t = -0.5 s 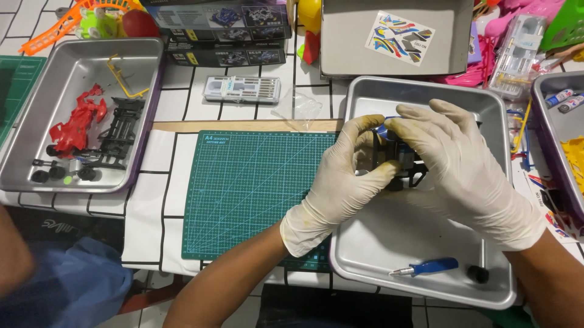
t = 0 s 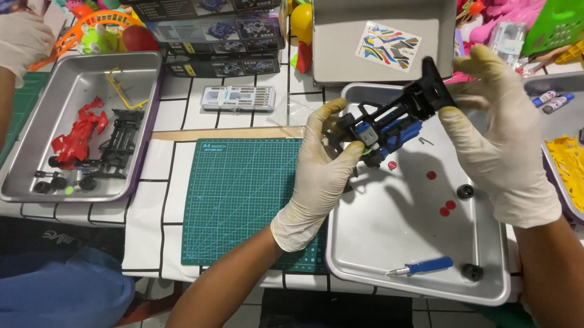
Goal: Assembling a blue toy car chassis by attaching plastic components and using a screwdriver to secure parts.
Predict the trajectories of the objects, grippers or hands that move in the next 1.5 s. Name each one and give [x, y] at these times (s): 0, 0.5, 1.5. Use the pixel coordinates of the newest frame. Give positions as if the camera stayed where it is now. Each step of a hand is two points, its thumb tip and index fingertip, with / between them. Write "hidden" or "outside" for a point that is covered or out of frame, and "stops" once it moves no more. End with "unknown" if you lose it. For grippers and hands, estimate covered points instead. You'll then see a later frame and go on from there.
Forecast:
black toy car chassis: [388, 117] [404, 138] [345, 122]
left hand: [361, 146]/[343, 103] [390, 171]/[385, 136] [343, 129]/[344, 118]
right hand: [445, 107]/[478, 49] [436, 117]/[444, 82] [432, 140]/[431, 135]

